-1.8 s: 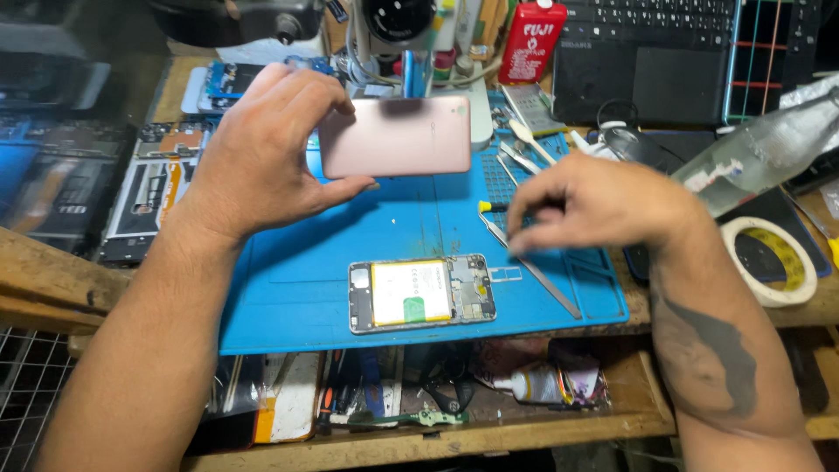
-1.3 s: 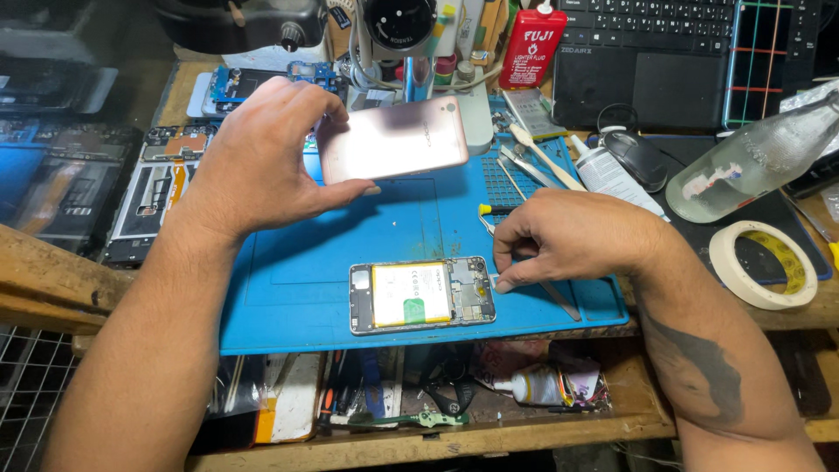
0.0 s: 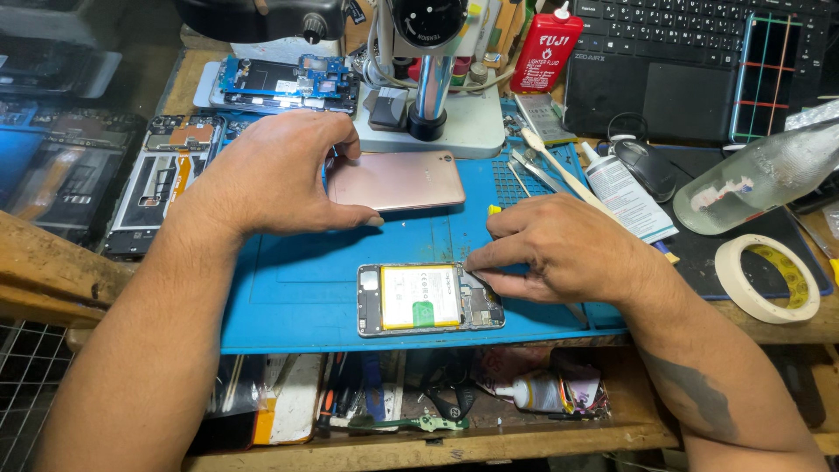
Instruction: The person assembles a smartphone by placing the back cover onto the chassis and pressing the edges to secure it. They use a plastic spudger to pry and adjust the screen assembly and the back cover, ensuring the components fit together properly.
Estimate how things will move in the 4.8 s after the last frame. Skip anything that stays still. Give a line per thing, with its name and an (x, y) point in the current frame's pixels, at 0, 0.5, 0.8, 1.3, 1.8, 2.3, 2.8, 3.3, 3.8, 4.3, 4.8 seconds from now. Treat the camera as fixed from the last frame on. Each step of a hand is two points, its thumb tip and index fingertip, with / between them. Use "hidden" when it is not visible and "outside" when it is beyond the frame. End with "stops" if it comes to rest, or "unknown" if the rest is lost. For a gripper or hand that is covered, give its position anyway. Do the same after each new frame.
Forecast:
pink phone back cover: (395, 181) (394, 185) (397, 186) (396, 185) (396, 186) (395, 185) (390, 181) (424, 235) (435, 270) (378, 193) (382, 197)
left hand: (367, 219)/(345, 157) (363, 220)/(344, 162) (369, 223)/(349, 161) (371, 226)/(346, 165) (370, 225)/(346, 165) (371, 223)/(345, 165) (368, 223)/(339, 165) (390, 285)/(366, 214) (406, 320)/(382, 252) (359, 235)/(321, 187) (410, 331)/(417, 227)
right hand: (489, 285)/(473, 266) (489, 289)/(475, 270) (477, 261)/(469, 251) (478, 267)/(473, 262) (477, 265)/(471, 260) (475, 265)/(471, 262) (478, 261)/(474, 259) (514, 161)/(523, 158) (502, 226)/(512, 197) (514, 158)/(524, 162) (527, 145)/(537, 156)

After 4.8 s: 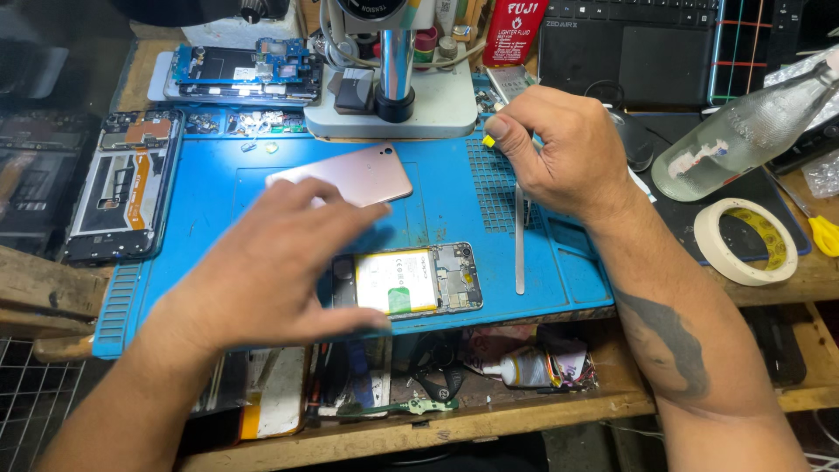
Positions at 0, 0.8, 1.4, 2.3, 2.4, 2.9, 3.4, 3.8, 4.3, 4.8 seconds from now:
phone chassis with exposed battery: (406, 282) (419, 276) (420, 288) (389, 173) (368, 181) (369, 215) (356, 189) (418, 213) (433, 229) (429, 196)
thin dark spudger: hidden hidden hidden hidden hidden hidden (560, 67) (529, 164) (532, 176) (530, 151)
left hand: (377, 318)/(378, 212) (389, 309)/(395, 281) (369, 320)/(404, 284) (361, 236)/(367, 187) (366, 238)/(359, 166) (379, 239)/(391, 198) (342, 192)/(340, 162) (391, 290)/(400, 214) (458, 122)/(480, 153) (432, 93)/(454, 118)
right hand: (486, 122)/(501, 133) (489, 129)/(502, 132) (478, 153)/(495, 151) (508, 134)/(528, 127) (506, 153)/(530, 141) (510, 170)/(522, 148) (552, 81)/(554, 71) (465, 184)/(464, 161) (470, 182)/(473, 141) (492, 148)/(506, 138)

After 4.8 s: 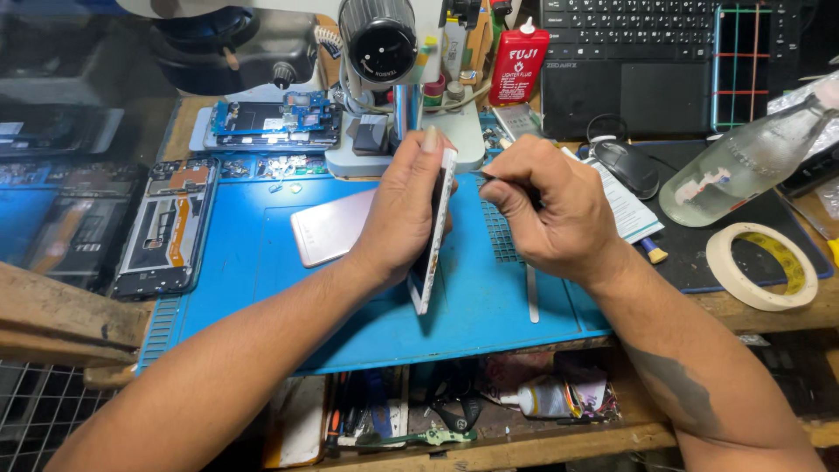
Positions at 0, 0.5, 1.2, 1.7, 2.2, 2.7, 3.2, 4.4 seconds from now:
thin dark spudger: (522, 189) (473, 181) (474, 179) (484, 235) (494, 220) (492, 230) (488, 244) (505, 205)
left hand: (431, 139)/(453, 159) (447, 143)/(463, 169) (451, 146)/(466, 178) (446, 144)/(465, 178) (447, 151)/(458, 189) (448, 149)/(468, 183) stops
right hand: (486, 187)/(499, 177) (471, 190)/(480, 192) (471, 184)/(482, 189) (458, 221)/(475, 218) (465, 199)/(481, 202) (458, 205)/(478, 205) (453, 218)/(467, 217) (475, 186)/(490, 190)

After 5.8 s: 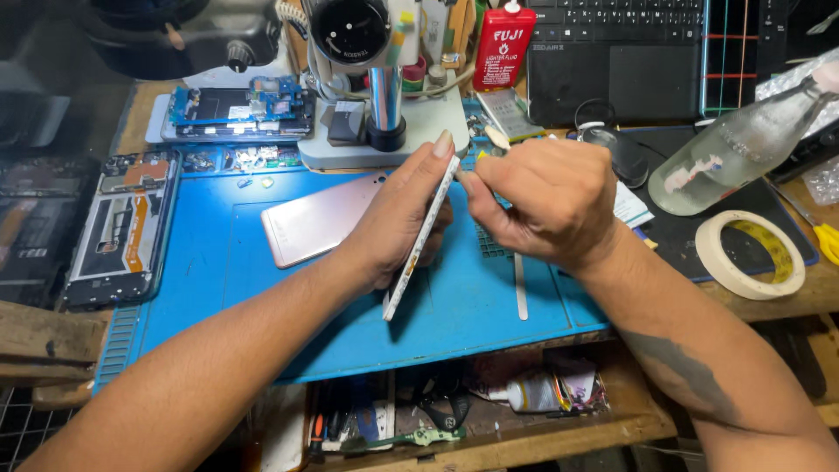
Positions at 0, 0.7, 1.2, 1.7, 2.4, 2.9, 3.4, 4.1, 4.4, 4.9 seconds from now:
thin dark spudger: (498, 197) (490, 213) (489, 214) (498, 222) (498, 217) (496, 224) (495, 228) (502, 225) (496, 230) (499, 212)
left hand: (443, 138)/(446, 184) (446, 138)/(461, 180) (446, 139)/(463, 179) (448, 144)/(460, 185) (450, 151)/(462, 185) (449, 150)/(456, 187) (447, 147)/(453, 186) (449, 153)/(458, 190) (452, 153)/(458, 191) (441, 138)/(457, 181)
right hand: (465, 174)/(481, 171) (463, 194)/(480, 193) (461, 194)/(475, 191) (466, 196)/(485, 197) (468, 190)/(484, 189) (464, 199)/(483, 197) (463, 201)/(482, 202) (470, 198)/(489, 201) (469, 203)/(483, 205) (467, 191)/(483, 189)

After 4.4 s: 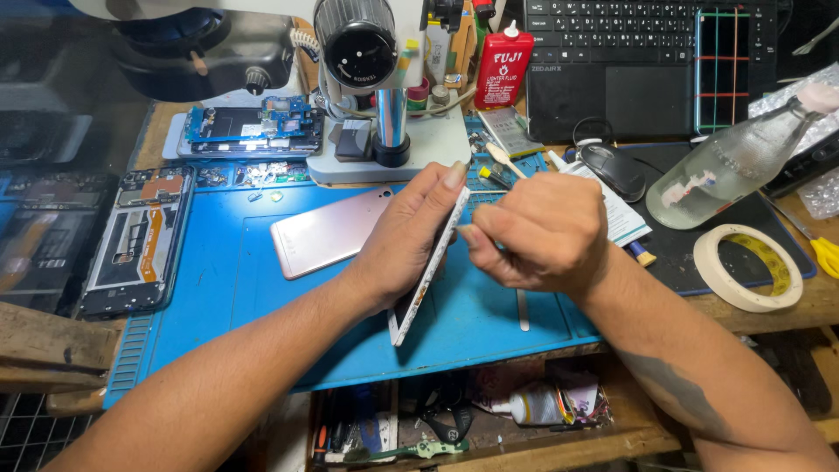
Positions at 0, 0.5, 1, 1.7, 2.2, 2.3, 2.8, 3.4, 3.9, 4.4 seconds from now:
phone chassis with exposed battery: (430, 265) (423, 256) stops
thin dark spudger: (497, 245) (499, 228) (502, 221) (470, 263) (474, 256) (475, 255) (479, 248) (472, 253) (480, 244) (485, 237)
left hand: (454, 173)/(461, 209) (444, 159)/(459, 199) (446, 163)/(460, 200) (436, 154)/(453, 196) (436, 154)/(455, 194) (433, 159)/(452, 197) stops
right hand: (471, 219)/(484, 222) (469, 209)/(484, 207) (474, 200)/(488, 204) (444, 242)/(461, 240) (449, 248)/(465, 244) (448, 234)/(461, 225) (449, 226)/(464, 224) (445, 232)/(459, 228) (449, 229)/(467, 224) (453, 217)/(465, 218)

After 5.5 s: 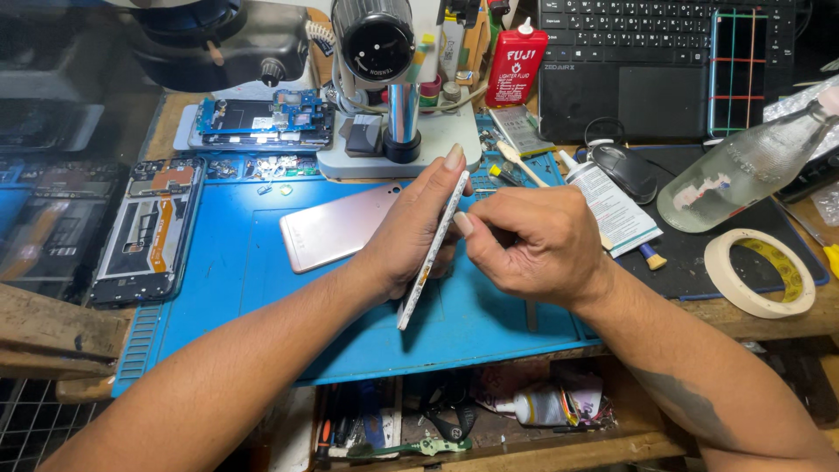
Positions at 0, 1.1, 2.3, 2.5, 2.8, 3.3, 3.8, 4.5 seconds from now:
right hand: (463, 218)/(472, 224) (463, 217)/(472, 221) (467, 213)/(475, 218) (468, 211)/(477, 216) (470, 203)/(476, 208) (469, 209)/(477, 212) (470, 205)/(479, 209) (471, 198)/(483, 204)

